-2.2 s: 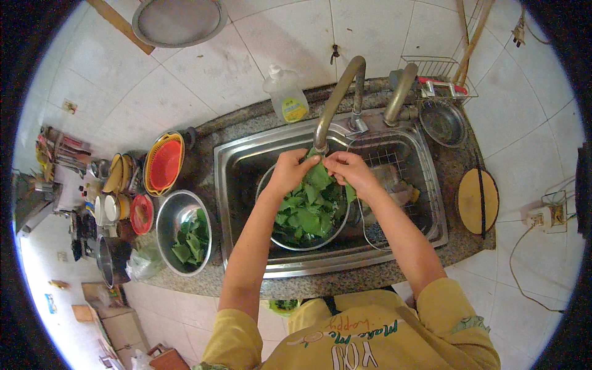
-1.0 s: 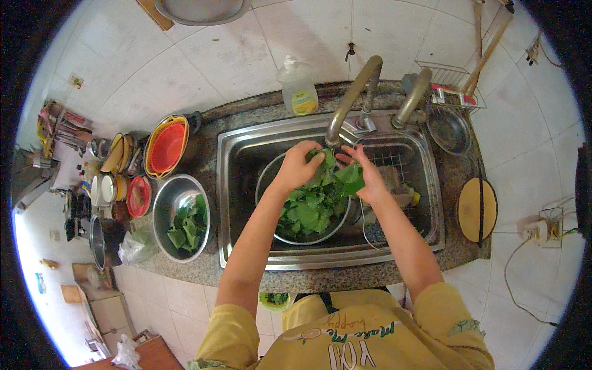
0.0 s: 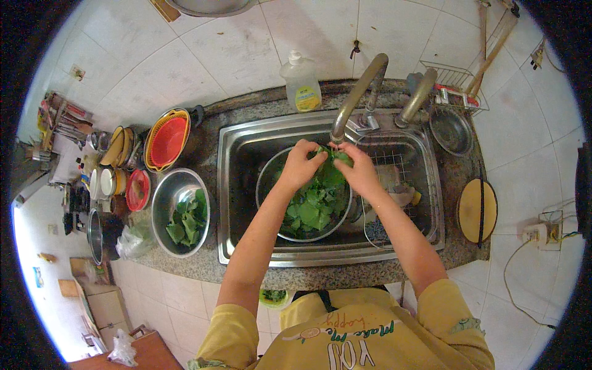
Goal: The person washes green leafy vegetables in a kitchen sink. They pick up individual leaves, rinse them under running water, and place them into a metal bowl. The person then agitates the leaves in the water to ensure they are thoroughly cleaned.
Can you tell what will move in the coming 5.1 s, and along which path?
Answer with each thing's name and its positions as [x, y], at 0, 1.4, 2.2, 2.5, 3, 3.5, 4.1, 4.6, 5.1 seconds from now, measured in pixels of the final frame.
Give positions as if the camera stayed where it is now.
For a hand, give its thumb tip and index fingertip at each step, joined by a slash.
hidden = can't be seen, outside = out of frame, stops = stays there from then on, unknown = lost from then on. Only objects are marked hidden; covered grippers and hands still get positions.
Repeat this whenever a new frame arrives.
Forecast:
green leaf: [334, 165] [351, 157] [348, 162] [349, 161] [341, 157] [334, 154] [221, 186] [192, 210] hidden
left hand: [325, 156]/[318, 153] [337, 157]/[343, 142] [341, 159]/[341, 138] [334, 163]/[349, 141] [334, 184]/[348, 175] [322, 161]/[327, 144] [208, 189]/[201, 184] [188, 212]/[169, 208] [336, 163]/[333, 152]
right hand: [332, 167]/[335, 146] [340, 166]/[341, 151] [347, 160]/[342, 158] [334, 189]/[332, 191] [313, 218]/[315, 206] [318, 220]/[317, 215] [345, 181]/[341, 178] [341, 165]/[340, 167] [342, 177]/[341, 169]

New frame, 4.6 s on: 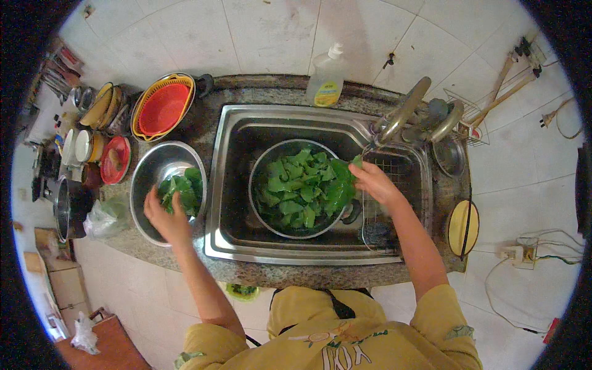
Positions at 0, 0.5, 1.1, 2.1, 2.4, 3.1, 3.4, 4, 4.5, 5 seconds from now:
large green leaf: [341, 183] [346, 181] [357, 158] [353, 164] [356, 166] [348, 155] [352, 159] [348, 154] [348, 157] [348, 161]
left hand: [175, 194]/[154, 186] [347, 165]/[344, 154] [355, 162]/[352, 151] [340, 151]/[338, 154] [341, 155]/[348, 158] [350, 159]/[352, 153] [350, 153]/[352, 146] [358, 166]/[354, 151] [345, 162]/[349, 160] [350, 173]/[346, 144]
right hand: [352, 168]/[346, 169] [350, 179]/[348, 172] [362, 155]/[361, 157] [363, 155]/[365, 153] [362, 155]/[363, 151] [363, 155]/[359, 147] [364, 157]/[365, 154] [362, 148]/[361, 149] [358, 150]/[362, 153] [355, 155]/[355, 151]

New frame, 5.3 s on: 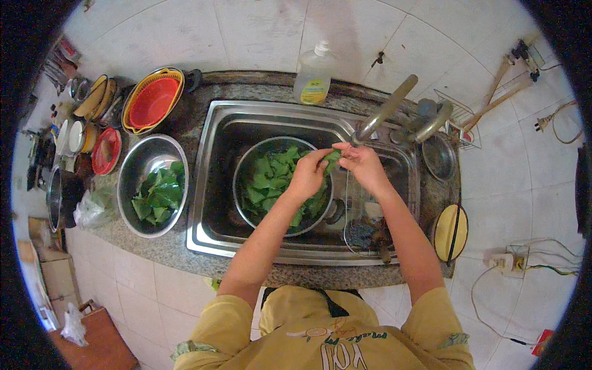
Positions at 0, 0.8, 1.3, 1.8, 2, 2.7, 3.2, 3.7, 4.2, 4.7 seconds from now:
large green leaf: [332, 157] [332, 158] [336, 155] [344, 161] [340, 157] [336, 157] [338, 166] [338, 162] [325, 163] [327, 157]
left hand: [328, 165]/[330, 151] [329, 163]/[334, 146] [340, 155]/[342, 139] [340, 152]/[337, 138] [339, 156]/[338, 142] [339, 165]/[333, 148] [327, 154]/[332, 151] [333, 149]/[328, 147] [327, 154]/[325, 146] [335, 159]/[330, 147]
right hand: [340, 162]/[340, 152] [343, 150]/[349, 146] [344, 148]/[351, 142] [341, 147]/[346, 145] [345, 148]/[347, 142] [340, 150]/[337, 148] [351, 140]/[347, 137] [341, 148]/[340, 143] [338, 157]/[334, 142] [328, 170]/[326, 166]

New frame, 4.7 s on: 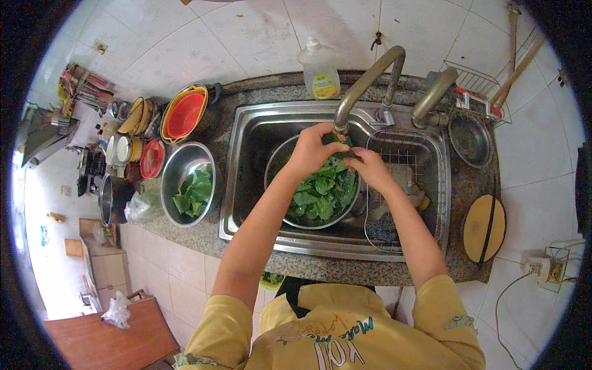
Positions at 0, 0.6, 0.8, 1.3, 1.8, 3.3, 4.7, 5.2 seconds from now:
large green leaf: [340, 148] [349, 139] [342, 137] [361, 150] [332, 147] hidden hidden hidden
green leaf: hidden hidden hidden hidden [352, 166] [332, 153] [350, 157] [359, 151]
left hand: [344, 149]/[338, 138] [355, 143]/[352, 131] [343, 142]/[348, 128] [361, 142]/[357, 131] [319, 153]/[316, 144] [326, 151]/[327, 150] [348, 149]/[345, 137] [351, 142]/[350, 137]
right hand: [345, 161]/[346, 158] [341, 177]/[340, 171] [346, 181]/[343, 172] [342, 165]/[352, 161] [356, 163]/[351, 155] [345, 147]/[344, 135] [350, 137]/[353, 134] [346, 163]/[352, 151]

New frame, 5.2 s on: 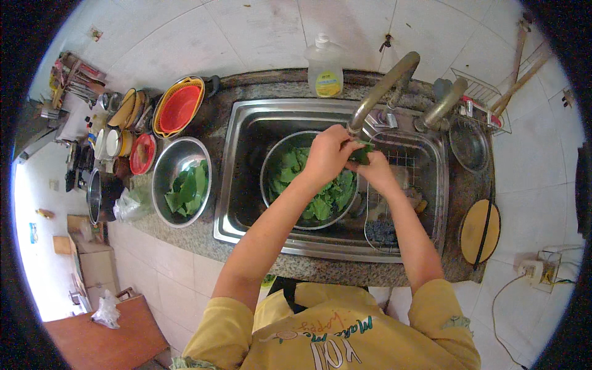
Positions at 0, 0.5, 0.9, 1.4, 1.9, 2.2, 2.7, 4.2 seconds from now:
green leaf: [362, 153] [369, 146] [351, 164] [367, 145] [345, 150] [357, 157] [361, 148] [354, 158]
left hand: [355, 144]/[355, 139] [360, 150]/[367, 139] [357, 153]/[352, 149] [359, 145]/[365, 135] [341, 137]/[334, 131] [359, 141]/[350, 135] [353, 159]/[351, 142] [357, 148]/[351, 139]
right hand: [347, 164]/[352, 153] [329, 200]/[327, 200] [318, 222]/[320, 219] [326, 190]/[332, 179] [354, 155]/[351, 157] [362, 155]/[358, 151] [359, 149]/[361, 152] [359, 144]/[360, 136]

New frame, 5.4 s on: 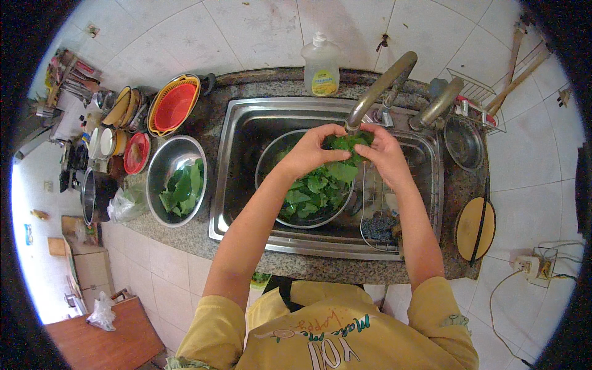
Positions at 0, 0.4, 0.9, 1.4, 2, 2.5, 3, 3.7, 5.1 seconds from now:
green leaf: [347, 151] [348, 145] [350, 146] [352, 148] [325, 148] [302, 149] [185, 176] hidden hidden
green leaf: hidden hidden hidden hidden [326, 190] [341, 164] [337, 154] [338, 161] [357, 163]
left hand: [346, 156]/[347, 143] [346, 139]/[343, 133] [356, 143]/[365, 133] [351, 149]/[353, 137] [358, 147]/[357, 144] [308, 151]/[308, 143] [179, 180]/[176, 172] [332, 161]/[330, 141] [341, 157]/[347, 140]
right hand: [357, 148]/[357, 128] [353, 148]/[351, 139] [336, 170]/[334, 172] [296, 211]/[294, 205] [320, 190]/[327, 184] [344, 167]/[344, 165] [340, 158]/[345, 161] [347, 160]/[345, 148] [357, 162]/[359, 141]

